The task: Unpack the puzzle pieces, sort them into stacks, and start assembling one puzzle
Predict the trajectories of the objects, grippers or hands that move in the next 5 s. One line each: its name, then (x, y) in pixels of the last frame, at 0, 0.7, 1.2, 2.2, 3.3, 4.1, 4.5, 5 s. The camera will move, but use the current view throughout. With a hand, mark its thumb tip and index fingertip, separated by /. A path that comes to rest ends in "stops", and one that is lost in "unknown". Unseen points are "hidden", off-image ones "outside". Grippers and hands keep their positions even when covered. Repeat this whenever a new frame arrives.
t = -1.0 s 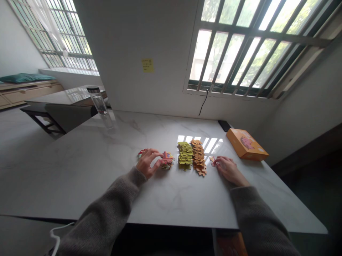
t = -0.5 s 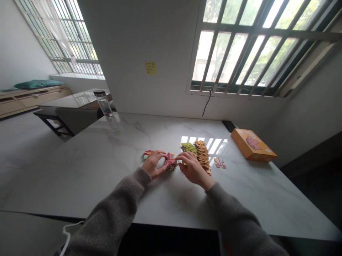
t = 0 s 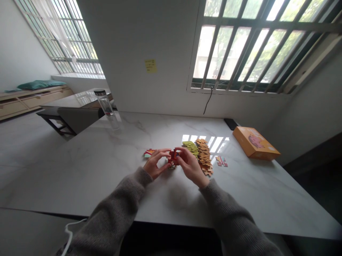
pink-red puzzle piece: (173, 156) (205, 154) (222, 160) (221, 162) (221, 162) hidden hidden hidden
orange and green puzzle piece: hidden (172, 157) (172, 157) (171, 157) (173, 159) (220, 158) (222, 161) (221, 162)
left hand: (170, 164)/(170, 158) (167, 162)/(169, 151) (163, 156)/(165, 151) (169, 163)/(169, 158) (172, 164)/(170, 154) (168, 162)/(170, 155) (167, 160)/(169, 155) (169, 162)/(169, 159)
right hand: (176, 156)/(175, 150) (206, 159)/(205, 151) (225, 164)/(223, 160) (174, 163)/(172, 157) (181, 160)/(181, 156) (223, 161)/(222, 153) (228, 165)/(225, 161) (180, 165)/(174, 162)

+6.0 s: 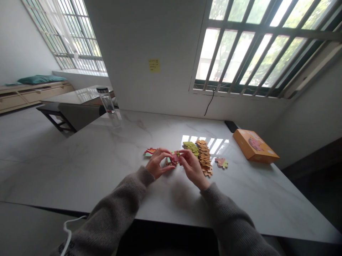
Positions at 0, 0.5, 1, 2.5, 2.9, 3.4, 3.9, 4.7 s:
pink patterned puzzle piece: (174, 159) (175, 165) (151, 141) (149, 151) (149, 151) hidden hidden hidden
teal and green puzzle piece with red tab: hidden (172, 155) (172, 155) (173, 157) (175, 159) (157, 151) (152, 152) (149, 151)
left hand: (175, 167)/(172, 159) (174, 168)/(173, 161) (147, 142)/(145, 143) (170, 164)/(168, 157) (171, 166)/(171, 158) (157, 155)/(157, 147) (151, 156)/(150, 151) (168, 163)/(168, 157)
right hand: (180, 156)/(179, 152) (179, 158)/(180, 155) (186, 156)/(186, 151) (179, 162)/(178, 150) (180, 156)/(181, 152) (182, 157)/(182, 148) (177, 161)/(173, 157) (177, 159)/(176, 155)

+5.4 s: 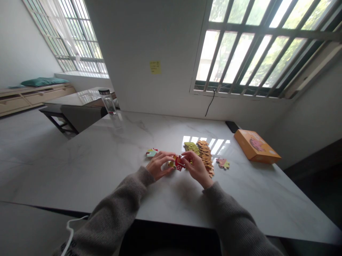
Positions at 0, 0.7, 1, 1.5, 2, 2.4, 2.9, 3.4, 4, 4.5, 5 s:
red and white patterned puzzle piece: (179, 163) (191, 157) (224, 160) (223, 162) (224, 163) (224, 163) hidden hidden hidden hidden hidden
red and lime puzzle piece: hidden (173, 159) (173, 159) (173, 159) (176, 159) (184, 159) (223, 161) stops
left hand: (172, 167)/(176, 161) (169, 161)/(169, 152) (168, 162)/(170, 156) (171, 165)/(170, 157) (172, 164)/(170, 160) (171, 162)/(171, 154) (170, 165)/(172, 157) (171, 163)/(170, 160) (172, 163)/(170, 155) (174, 166)/(172, 155) (174, 170)/(175, 158)
right hand: (182, 158)/(182, 156) (193, 161)/(192, 154) (227, 162)/(226, 160) (223, 161)/(220, 158) (181, 166)/(178, 156) (186, 164)/(183, 158) (226, 164)/(225, 161) (204, 160)/(200, 157) (181, 160)/(183, 158) (177, 163)/(182, 163) (182, 171)/(180, 165)

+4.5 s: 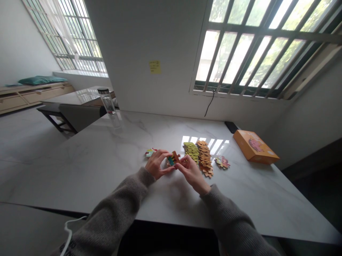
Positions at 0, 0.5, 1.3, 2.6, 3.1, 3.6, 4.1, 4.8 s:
orange and turquoise puzzle piece: (173, 159) (175, 164) (221, 160) stops
yellow and orange puzzle piece: hidden hidden (174, 159) (172, 160) (153, 152) stops
left hand: (173, 166)/(172, 155) (173, 170)/(174, 158) (167, 162)/(169, 157) (171, 166)/(171, 160) (151, 155)/(150, 152) (169, 164)/(170, 159) (170, 165)/(171, 160) (171, 162)/(169, 156)
right hand: (176, 163)/(181, 163) (181, 171)/(179, 165) (227, 163)/(224, 160) (178, 160)/(178, 156) (179, 163)/(176, 159) (178, 167)/(175, 163) (179, 165)/(176, 162) (181, 160)/(178, 156)

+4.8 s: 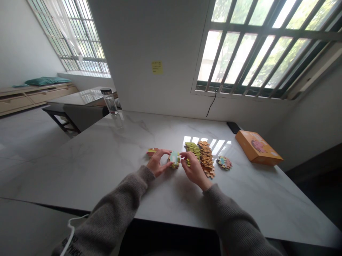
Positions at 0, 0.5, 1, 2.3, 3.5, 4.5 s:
mint and green puzzle piece: (175, 157) (179, 162) (161, 152) (153, 151) stops
yellow-green puzzle piece: hidden (173, 161) (173, 161) (174, 162) (177, 162) (224, 161)
left hand: (172, 162)/(170, 156) (174, 167)/(176, 158) (160, 157)/(160, 151) (170, 167)/(172, 159) (175, 167)/(173, 163) (170, 166)/(172, 160)
right hand: (182, 160)/(180, 156) (183, 160)/(184, 154) (184, 161)/(183, 153) (179, 165)/(177, 160) (179, 169)/(178, 161) (229, 166)/(228, 162)

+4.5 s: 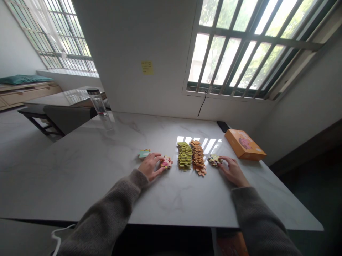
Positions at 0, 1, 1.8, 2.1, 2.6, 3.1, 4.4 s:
pink and yellow puzzle piece: (166, 162) (166, 162) (166, 163) (166, 163) (192, 159) (215, 160) hidden
green and peach puzzle piece: hidden hidden hidden hidden (167, 162) (167, 161) (213, 157)
right hand: (219, 164)/(218, 160) (172, 163)/(170, 163) (171, 166)/(169, 164) (172, 166)/(169, 164) (195, 162)/(193, 158) (217, 162)/(216, 160) (217, 161)/(216, 159)

